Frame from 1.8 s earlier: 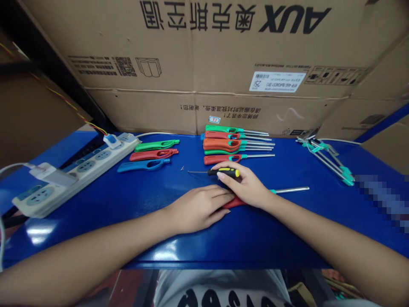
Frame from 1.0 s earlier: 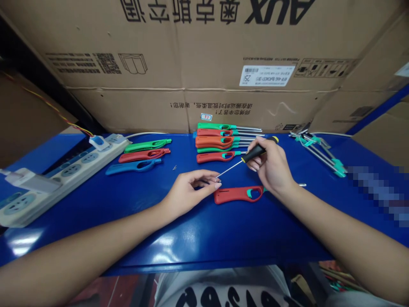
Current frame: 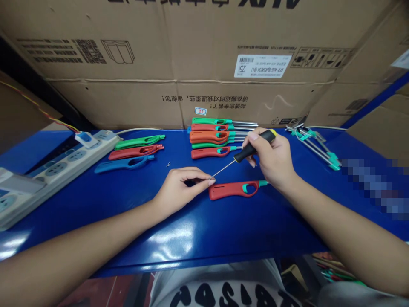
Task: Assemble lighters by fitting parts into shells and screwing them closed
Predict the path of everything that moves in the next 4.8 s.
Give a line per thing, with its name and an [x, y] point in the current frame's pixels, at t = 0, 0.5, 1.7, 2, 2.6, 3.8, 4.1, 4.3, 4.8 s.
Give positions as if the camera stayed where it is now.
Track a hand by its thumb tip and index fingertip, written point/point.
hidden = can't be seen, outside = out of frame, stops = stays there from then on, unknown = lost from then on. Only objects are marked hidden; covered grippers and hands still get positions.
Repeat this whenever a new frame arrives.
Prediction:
black and yellow screwdriver: [246, 153] [246, 149] [233, 154] [230, 157] [228, 159] [221, 161] [228, 165] [220, 160] [229, 164]
small screw: [212, 177] [214, 180] [216, 190] stops
left hand: [214, 182]/[216, 183] [216, 183]/[217, 184] [219, 204]/[225, 185] [219, 204]/[225, 186] [219, 205]/[224, 189] [220, 205]/[216, 195] stops
right hand: [246, 131]/[247, 148] [236, 149]/[250, 125] [223, 165]/[240, 122] [221, 171]/[236, 127] [219, 176]/[234, 131] [222, 156]/[208, 135] [216, 160]/[214, 139] [220, 152]/[210, 133] [211, 167]/[211, 143]

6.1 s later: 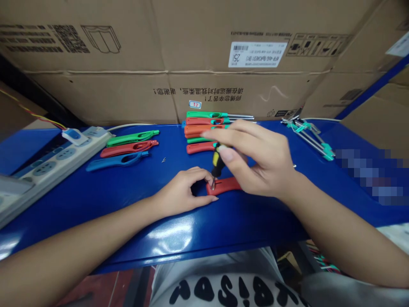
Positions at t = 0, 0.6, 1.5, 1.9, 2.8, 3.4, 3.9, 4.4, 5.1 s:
right hand: [217, 155]/[202, 141] [213, 162]/[199, 143] [209, 169]/[202, 151] [214, 158]/[202, 144] [208, 166]/[206, 157] [213, 164]/[201, 148] [219, 165]/[195, 147] [219, 156]/[195, 141] [209, 163]/[207, 154]

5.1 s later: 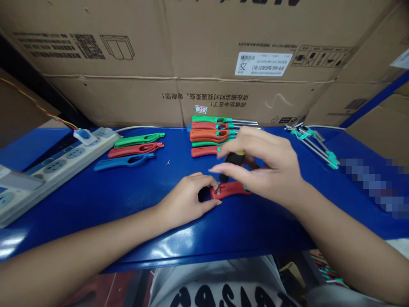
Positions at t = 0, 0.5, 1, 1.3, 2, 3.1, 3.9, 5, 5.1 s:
black and yellow screwdriver: [230, 164] [222, 168] [224, 167] [225, 165] [221, 171] [293, 128] [281, 148] [278, 147] [278, 147]
red utility lighter: [238, 188] [235, 189] [226, 191] [230, 188] [229, 188] [230, 181] [218, 147] stops
left hand: [219, 201]/[217, 196] [220, 200]/[218, 196] [219, 199]/[218, 195] [219, 200]/[219, 195] [220, 199]/[219, 195] [205, 181]/[215, 175] [201, 150]/[206, 144] [207, 152]/[209, 145] [207, 152]/[209, 145]
right hand: [216, 168]/[214, 158] [221, 168]/[206, 156] [213, 162]/[212, 145] [225, 155]/[211, 135] [223, 169]/[196, 152] [286, 126]/[287, 129] [284, 157]/[281, 147] [280, 156]/[277, 148] [280, 156]/[277, 148]

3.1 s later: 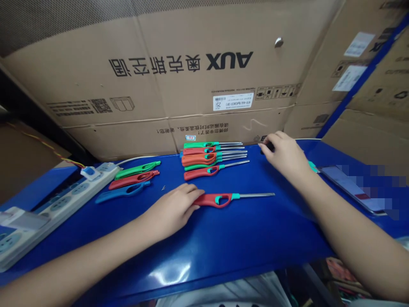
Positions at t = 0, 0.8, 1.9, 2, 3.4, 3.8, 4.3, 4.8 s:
black and yellow screwdriver: [268, 146] [266, 163] [263, 162] [263, 162] hidden hidden hidden hidden
red utility lighter: [220, 200] [209, 168] stops
green lighter shell half: [138, 168] [138, 168] [138, 168] [138, 168] [138, 168] [138, 168] [151, 164] [152, 165]
green lighter shell half: [138, 171] [138, 171] [138, 171] [138, 171] [138, 171] [138, 171] [151, 165] [152, 166]
left hand: [197, 202]/[207, 195] [194, 173]/[198, 166] [199, 174]/[201, 168] [198, 174]/[201, 167] [190, 178]/[191, 169] [189, 177]/[191, 168] [160, 167]/[156, 164] [154, 167]/[149, 169]
right hand: [262, 145]/[264, 147] [270, 171]/[266, 162] [266, 170]/[264, 163] [266, 170]/[264, 163] [239, 166]/[236, 161] [239, 166]/[236, 160] [238, 162]/[238, 152] [235, 165]/[235, 154]

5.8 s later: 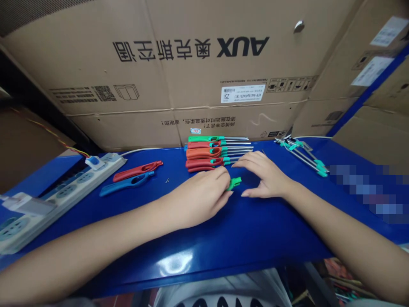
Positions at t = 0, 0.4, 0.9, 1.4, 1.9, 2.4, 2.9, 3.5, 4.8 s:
green lighter shell half: [231, 183] [233, 186] [216, 192] [219, 192] [218, 187] [218, 188] [227, 196] [225, 203] [214, 199]
green lighter shell half: [231, 185] [232, 188] [216, 194] [219, 195] [219, 185] [217, 183] [217, 187] [220, 186] [209, 182]
left hand: [231, 192]/[227, 194] [237, 196]/[234, 187] [205, 201]/[204, 183] [207, 201]/[206, 185] [204, 192]/[203, 180] [202, 193]/[202, 179] [203, 197]/[204, 178] [213, 211]/[216, 198] [201, 206]/[203, 199]
right hand: [237, 195]/[232, 170] [237, 183]/[237, 180] [234, 195]/[232, 192] [236, 197]/[239, 191] [235, 188]/[239, 186] [235, 189]/[237, 191] [239, 186]/[247, 189] [236, 196]/[253, 195] unknown

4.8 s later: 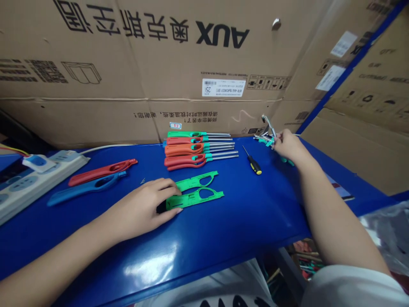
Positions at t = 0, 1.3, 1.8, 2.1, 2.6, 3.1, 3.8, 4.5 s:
lighter metal tube and wired igniter assembly: hidden [210, 180] [202, 195] [201, 198] [208, 177] [215, 190] stops
left hand: [180, 208]/[183, 200] [187, 198]/[189, 180] [191, 205]/[194, 197] [190, 206]/[194, 201] [183, 199]/[186, 176] [183, 195]/[188, 188] [186, 195]/[191, 192] [186, 195]/[191, 193]

